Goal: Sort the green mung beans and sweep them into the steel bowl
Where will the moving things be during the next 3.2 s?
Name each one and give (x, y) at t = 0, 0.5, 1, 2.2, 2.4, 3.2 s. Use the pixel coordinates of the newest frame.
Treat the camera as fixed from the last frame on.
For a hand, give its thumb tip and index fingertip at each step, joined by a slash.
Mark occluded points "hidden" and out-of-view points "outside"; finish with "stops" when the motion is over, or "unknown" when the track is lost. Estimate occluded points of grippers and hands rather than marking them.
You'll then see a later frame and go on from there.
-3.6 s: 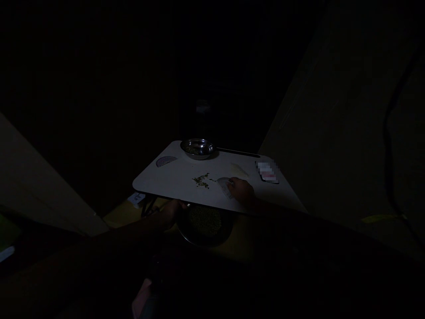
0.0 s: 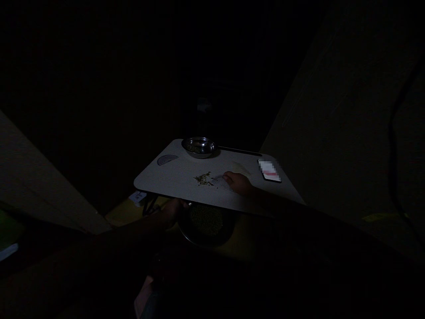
clear plastic protractor: (221, 181) (217, 179) (219, 183) (215, 182) (216, 182) (207, 196)
right hand: (225, 177)/(224, 177) (221, 175)/(220, 175) (225, 178)/(223, 178) (220, 178)/(218, 177) (221, 179)/(218, 178) (211, 191)/(209, 189)

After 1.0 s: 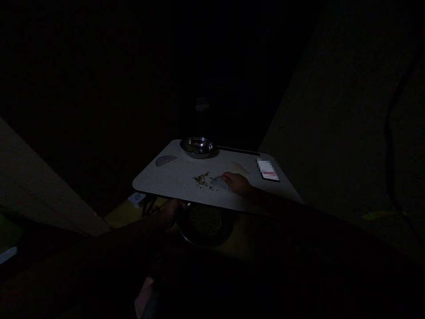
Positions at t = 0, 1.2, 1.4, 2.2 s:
clear plastic protractor: (218, 183) (215, 182) (216, 182) (206, 196)
right hand: (224, 178)/(222, 178) (220, 178)/(217, 177) (220, 179)/(218, 178) (210, 191)/(208, 189)

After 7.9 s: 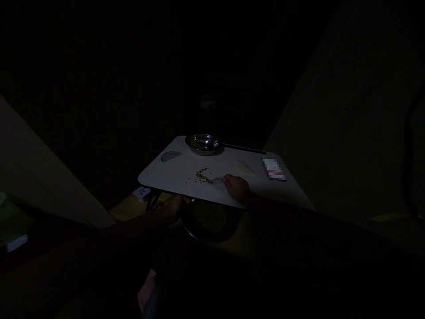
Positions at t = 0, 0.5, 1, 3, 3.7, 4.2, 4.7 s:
clear plastic protractor: (220, 184) (215, 186) (216, 187) (212, 182) (211, 182) (205, 176) (187, 189)
right hand: (225, 180)/(224, 181) (218, 180)/(219, 180) (218, 179)/(218, 179) (217, 177)/(216, 177) (215, 177)/(214, 177) (208, 174)/(209, 174) (191, 182)/(191, 181)

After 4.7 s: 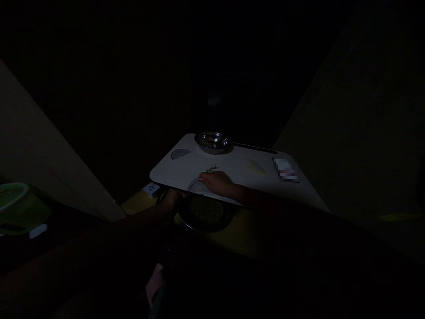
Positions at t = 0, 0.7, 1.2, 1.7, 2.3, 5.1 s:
clear plastic protractor: (197, 186) (232, 179) (231, 181) (219, 188) (225, 184) (226, 180)
right hand: (202, 179)/(201, 178) (236, 175)/(235, 176) (236, 174)/(235, 175) (225, 182)/(224, 182) (231, 178)/(229, 179) (233, 176)/(228, 175)

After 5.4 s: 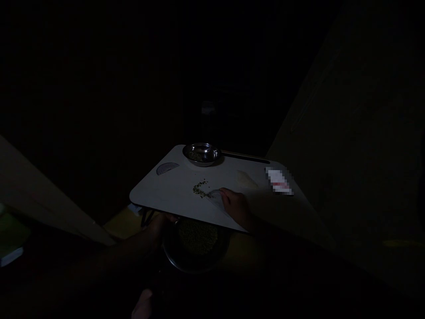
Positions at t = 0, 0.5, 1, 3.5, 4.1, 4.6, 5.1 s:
large steel bowl of mung beans: (196, 244) (195, 246) (196, 246) (202, 248) (201, 247) (207, 251) (210, 253)
left hand: (176, 220)/(175, 221) (175, 219)/(172, 219) (176, 219)/(175, 219) (179, 219)/(177, 213) (179, 220)/(177, 216) (182, 223)/(177, 212) (179, 223)/(174, 211)

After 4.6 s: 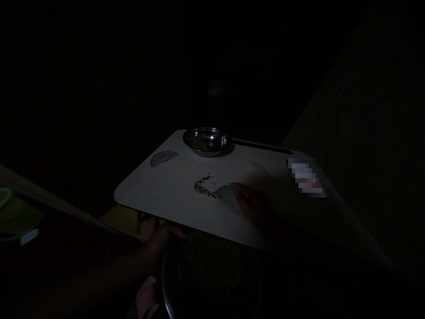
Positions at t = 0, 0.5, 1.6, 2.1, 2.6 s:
left hand: (178, 233)/(173, 217) (176, 231)/(170, 214) (183, 232)/(186, 227) stops

